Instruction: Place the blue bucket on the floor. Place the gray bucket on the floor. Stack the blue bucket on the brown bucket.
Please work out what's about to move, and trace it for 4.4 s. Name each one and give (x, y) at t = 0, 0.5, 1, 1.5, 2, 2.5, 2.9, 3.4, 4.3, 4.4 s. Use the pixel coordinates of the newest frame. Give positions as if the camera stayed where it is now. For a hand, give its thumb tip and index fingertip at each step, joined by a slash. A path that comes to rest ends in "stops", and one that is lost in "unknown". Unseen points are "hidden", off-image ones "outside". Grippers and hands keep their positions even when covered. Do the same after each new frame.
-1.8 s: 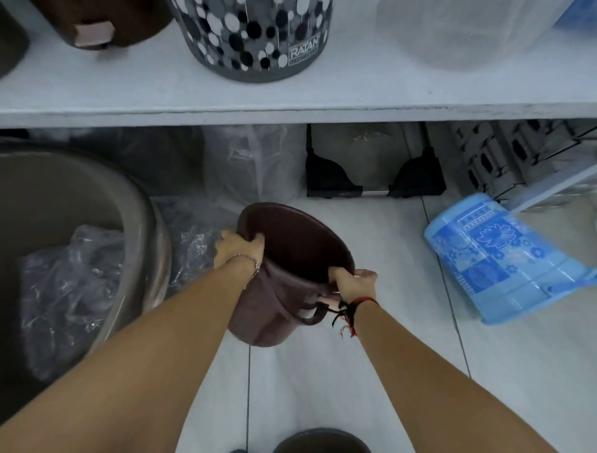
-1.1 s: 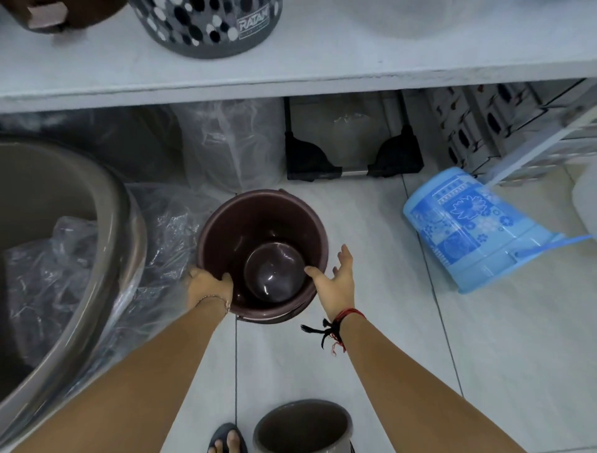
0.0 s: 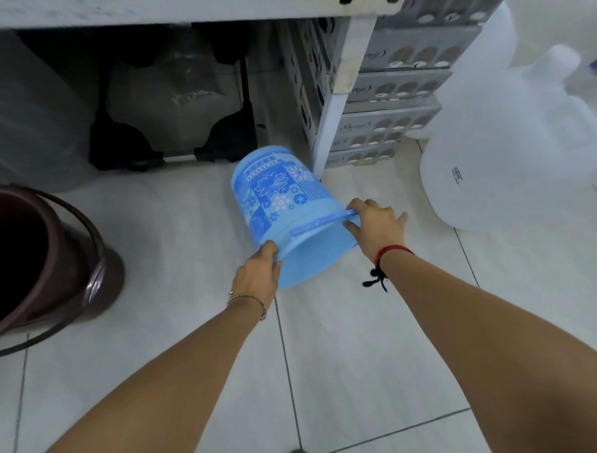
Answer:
blue patterned bucket: (289, 215) (290, 210) (301, 212) (298, 224) (298, 224) (298, 224) (298, 224) (300, 216) (169, 179) (30, 166)
small gray bucket: outside outside outside outside outside (173, 371) (194, 358) (186, 379) stops
left hand: (281, 258)/(275, 253) (231, 231)/(227, 228) (235, 224)/(227, 222) (96, 367)/(104, 352) outside outside/(59, 444) (130, 427)/(106, 399) (204, 257)/(185, 237) outside outside
right hand: (352, 220)/(354, 212) (347, 219)/(358, 207) (355, 223)/(379, 227) (222, 393)/(250, 388) outside outside/(177, 450) (207, 433)/(227, 420) (315, 258)/(326, 266) (268, 240)/(252, 217) (163, 220)/(125, 196)

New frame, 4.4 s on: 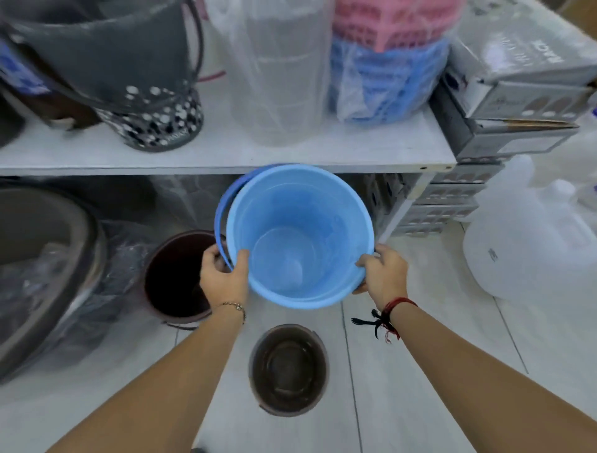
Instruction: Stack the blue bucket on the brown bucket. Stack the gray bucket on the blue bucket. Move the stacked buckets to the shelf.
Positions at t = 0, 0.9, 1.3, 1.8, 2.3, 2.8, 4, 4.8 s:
brown bucket: (182, 277) (182, 277) (182, 277) (182, 277) (182, 277) (182, 277) (221, 322) (143, 363)
blue patterned bucket: (299, 236) (180, 273) (175, 278) (175, 278) (175, 278) (175, 278) (189, 279) (72, 265)
small gray bucket: (288, 370) (288, 370) (288, 370) (294, 368) (299, 342) (215, 254) (201, 287) (127, 264)
left hand: (244, 252)/(229, 246) (141, 288)/(141, 295) (184, 293)/(168, 268) (261, 364)/(243, 344) (268, 375)/(263, 359) (183, 308)/(171, 294) (153, 297)/(146, 294) outside
right hand: (362, 265)/(357, 255) (213, 291)/(215, 283) (252, 295)/(271, 284) (315, 380)/(334, 374) (329, 364)/(337, 357) (244, 269)/(259, 268) (182, 309)/(192, 321) (131, 333)/(170, 328)

